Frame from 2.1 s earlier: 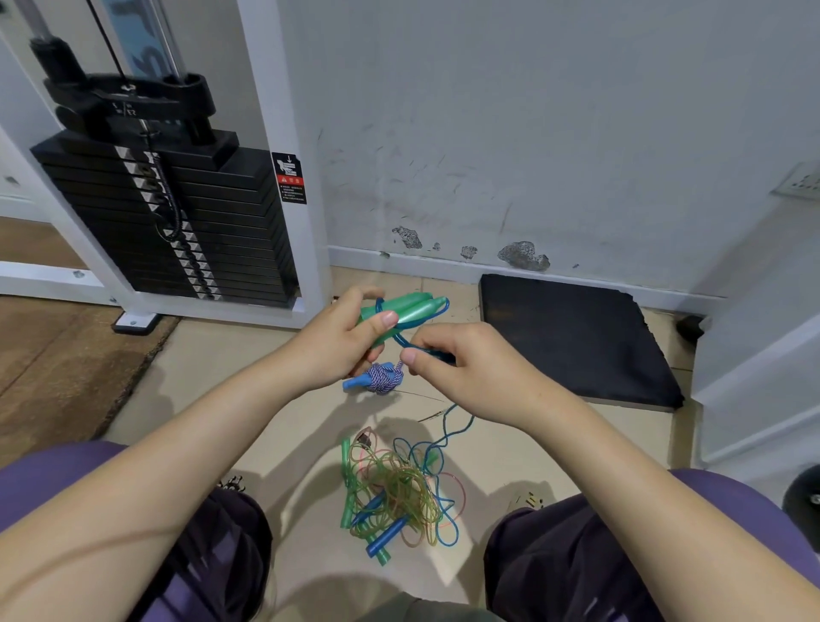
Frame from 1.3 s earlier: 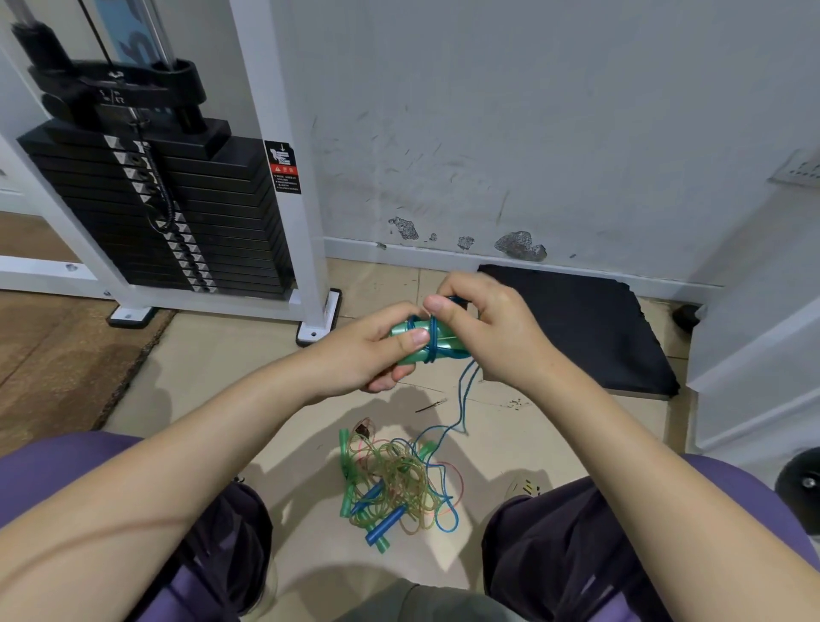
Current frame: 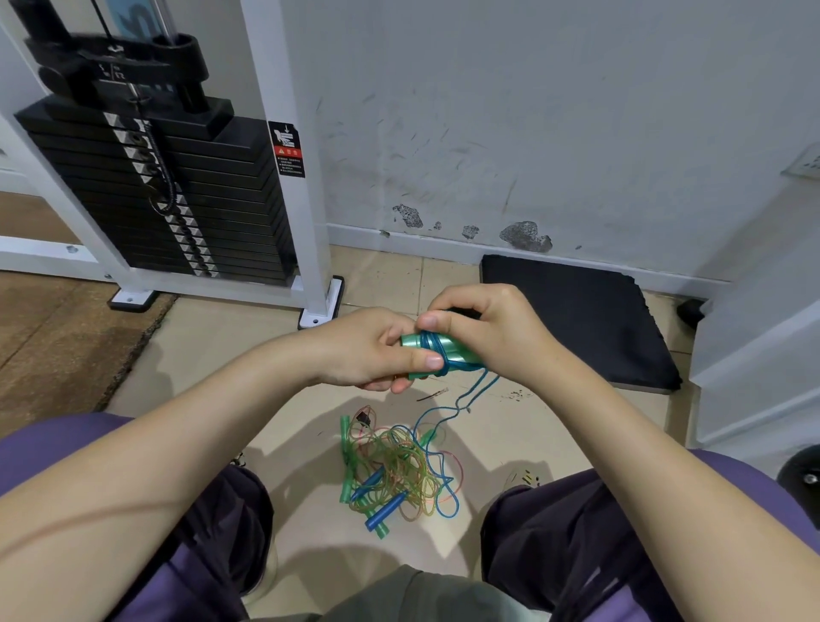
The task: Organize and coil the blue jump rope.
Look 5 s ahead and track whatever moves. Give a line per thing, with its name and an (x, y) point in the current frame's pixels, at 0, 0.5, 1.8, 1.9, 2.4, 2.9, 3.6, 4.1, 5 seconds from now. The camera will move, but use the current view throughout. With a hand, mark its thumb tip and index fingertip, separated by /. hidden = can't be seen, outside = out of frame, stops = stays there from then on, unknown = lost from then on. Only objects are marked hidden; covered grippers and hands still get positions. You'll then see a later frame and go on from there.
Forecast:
blue jump rope with green handles: (438, 351) (430, 346) (433, 352) (434, 355) (428, 306) (398, 269) (418, 367) (420, 335) (396, 265)
left hand: (439, 363)/(417, 375) (430, 352)/(423, 367) (429, 360)/(404, 374) (428, 362)/(403, 375) (421, 309)/(411, 334) (389, 268)/(389, 299) (418, 369)/(390, 384) (414, 337)/(396, 356) (388, 265)/(385, 298)
right hand: (419, 320)/(425, 332) (414, 313)/(429, 333) (418, 326)/(438, 319) (419, 328)/(445, 308) (431, 298)/(423, 302) (415, 317)/(434, 339) (418, 361)/(447, 319) (413, 320)/(427, 317) (418, 310)/(438, 336)

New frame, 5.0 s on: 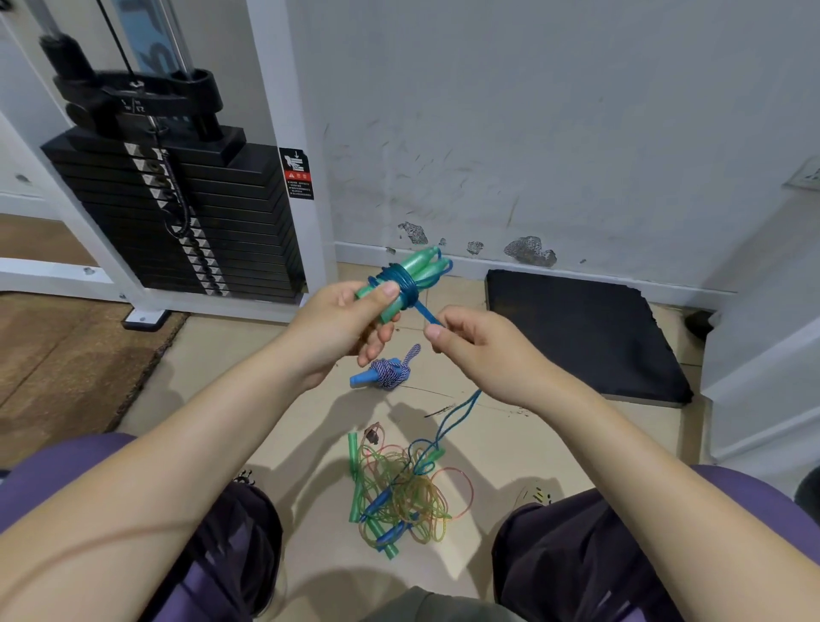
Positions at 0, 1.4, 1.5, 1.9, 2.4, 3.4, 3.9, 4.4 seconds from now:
blue jump rope with green handles: (404, 285) (440, 327) (433, 307) (368, 256) (426, 368) (400, 277) (406, 290) (401, 275)
left hand: (396, 285)/(394, 317) (433, 334)/(421, 354) (428, 318)/(421, 341) (364, 258)/(369, 289) (419, 376)/(393, 386) (395, 284)/(394, 312) (399, 293)/(392, 323) (391, 276)/(399, 311)
right hand: (426, 328)/(446, 354) (442, 299)/(446, 307) (449, 293)/(439, 298) (419, 326)/(419, 343) (432, 341)/(443, 338) (432, 316)/(442, 294) (441, 317)/(454, 338) (466, 308)/(466, 327)

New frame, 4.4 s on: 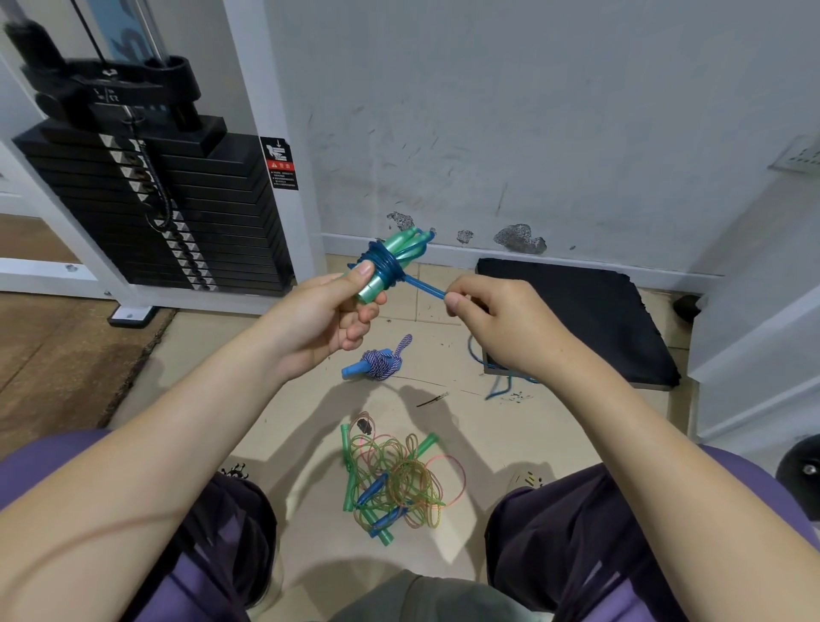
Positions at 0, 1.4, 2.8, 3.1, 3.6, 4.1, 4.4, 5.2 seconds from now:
blue jump rope with green handles: (384, 263) (413, 358) (428, 368) (428, 358) (418, 361) (385, 300) (375, 288) (348, 268)
left hand: (374, 264)/(383, 299) (407, 362)/(391, 378) (415, 376)/(395, 388) (424, 362)/(424, 379) (439, 383)/(418, 385) (414, 308)/(394, 324) (383, 274)/(389, 279) (379, 280)/(363, 275)
right hand: (450, 295)/(450, 314) (422, 349)/(437, 333) (422, 325)/(430, 338) (418, 314)/(423, 325) (406, 329)/(416, 324) (422, 288)/(419, 334) (410, 326)/(389, 330) (409, 321)/(417, 343)

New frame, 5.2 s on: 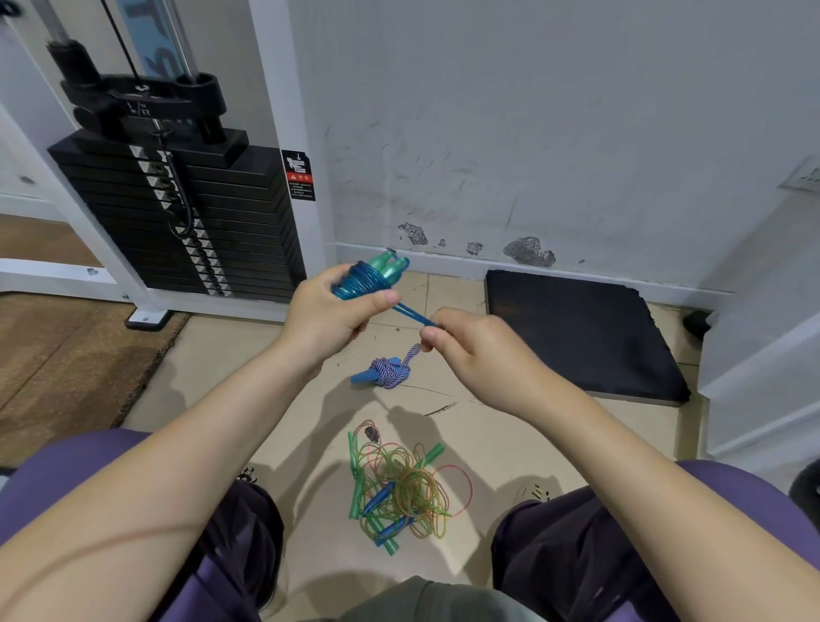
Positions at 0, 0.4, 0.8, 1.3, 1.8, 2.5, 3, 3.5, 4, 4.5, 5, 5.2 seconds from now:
blue jump rope with green handles: (366, 278) (424, 353) (414, 382) (405, 368) (412, 372) (401, 361) (394, 348) (397, 361) (392, 340) (389, 335) (413, 365) (415, 363)
left hand: (396, 290)/(380, 285) (440, 385)/(432, 368) (450, 374)/(447, 377) (429, 353)/(417, 368) (437, 363)/(415, 371) (420, 349)/(411, 356) (407, 334)/(398, 350) (415, 346)/(408, 357) (407, 329)/(400, 338) (410, 326)/(401, 333) (428, 377)/(430, 366) (430, 372)/(435, 358)
right hand: (425, 331)/(432, 352) (446, 320)/(446, 337) (423, 338)/(425, 355) (449, 323)/(452, 323) (461, 303)/(458, 299) (455, 326)/(476, 303) (462, 317)/(461, 330) (464, 312)/(469, 338) (469, 328)/(467, 344) (454, 377)/(440, 367) (455, 347)/(452, 343) (448, 345)/(445, 339)

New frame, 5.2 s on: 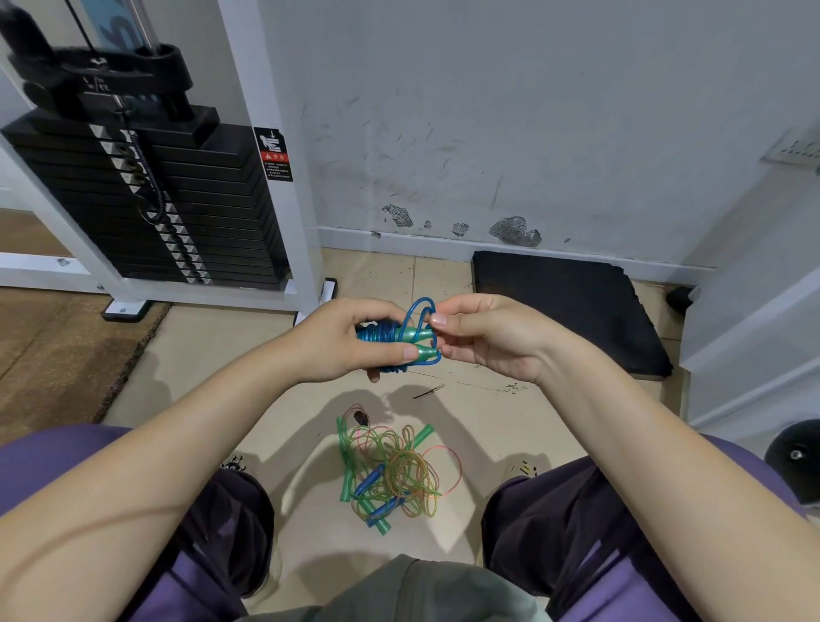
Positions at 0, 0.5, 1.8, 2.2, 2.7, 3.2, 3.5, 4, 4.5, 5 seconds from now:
blue jump rope with green handles: (397, 344) (397, 343) (394, 328) (397, 338) (396, 340) (395, 322) (396, 354) (387, 341) (389, 345) (376, 365)
left hand: (412, 353)/(418, 338) (415, 352)/(417, 335) (412, 336)/(410, 326) (416, 341)/(415, 277) (413, 339)/(409, 332) (411, 316)/(401, 327) (419, 344)/(416, 341) (402, 352)/(418, 344) (422, 336)/(417, 360) (422, 329)/(412, 349)
right hand: (430, 324)/(427, 318) (424, 326)/(425, 322) (427, 324)/(417, 325) (413, 334)/(409, 346) (414, 328)/(427, 317) (447, 288)/(448, 295) (440, 297)/(439, 300) (425, 319)/(427, 304) (417, 318)/(425, 326) (429, 291)/(447, 306)

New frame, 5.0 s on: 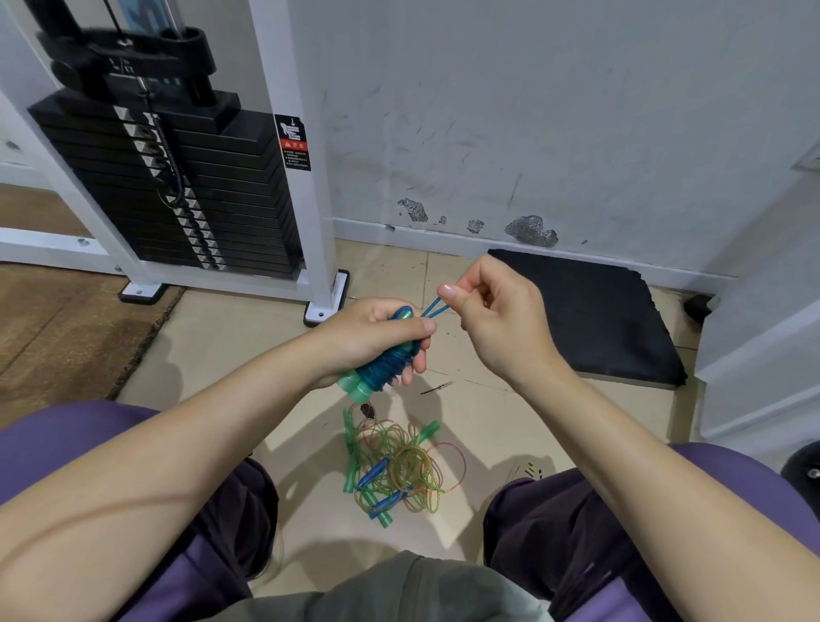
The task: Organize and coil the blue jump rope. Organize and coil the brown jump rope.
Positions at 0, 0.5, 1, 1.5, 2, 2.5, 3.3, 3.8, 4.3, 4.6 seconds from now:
blue jump rope with green handles: (387, 359) (391, 326) (399, 358) (422, 358) stops
tangled brown and green jump ropes: (395, 464) (395, 464) (395, 464) (395, 464) (393, 471) (408, 406) (414, 457) (391, 462) stops
left hand: (436, 325)/(425, 345) (445, 288)/(436, 305) (409, 344)/(399, 351) (395, 362)/(385, 349) (384, 443)/(374, 434) (394, 391)/(386, 392) (448, 340)/(458, 328) (417, 348)/(421, 353) (439, 338)/(434, 355) (423, 362)/(423, 367)
right hand: (444, 287)/(462, 303) (449, 256)/(460, 265) (426, 331)/(432, 336) (429, 354)/(443, 348) (394, 439)/(400, 439) (419, 373)/(423, 378) (439, 266)/(437, 272) (474, 258)/(471, 260) (424, 356)/(417, 303) (453, 301)/(457, 313)

